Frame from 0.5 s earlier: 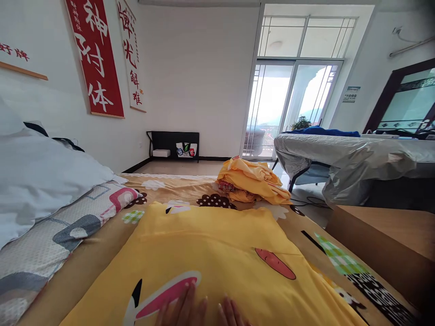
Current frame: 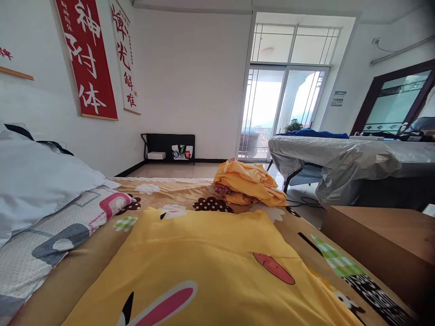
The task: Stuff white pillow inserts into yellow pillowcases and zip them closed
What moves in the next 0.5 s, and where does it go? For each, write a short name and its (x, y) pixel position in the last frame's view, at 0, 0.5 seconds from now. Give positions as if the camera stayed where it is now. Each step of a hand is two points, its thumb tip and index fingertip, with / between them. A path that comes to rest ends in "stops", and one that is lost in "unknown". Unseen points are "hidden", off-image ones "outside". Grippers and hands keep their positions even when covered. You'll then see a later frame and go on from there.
yellow pillowcase with rabbit and carrot print: (204, 272) (210, 244)

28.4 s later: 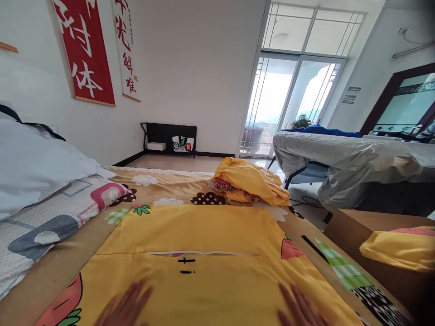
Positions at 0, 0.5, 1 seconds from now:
left hand: (144, 320)/(155, 291) (185, 280)/(191, 256) (135, 276)/(145, 253)

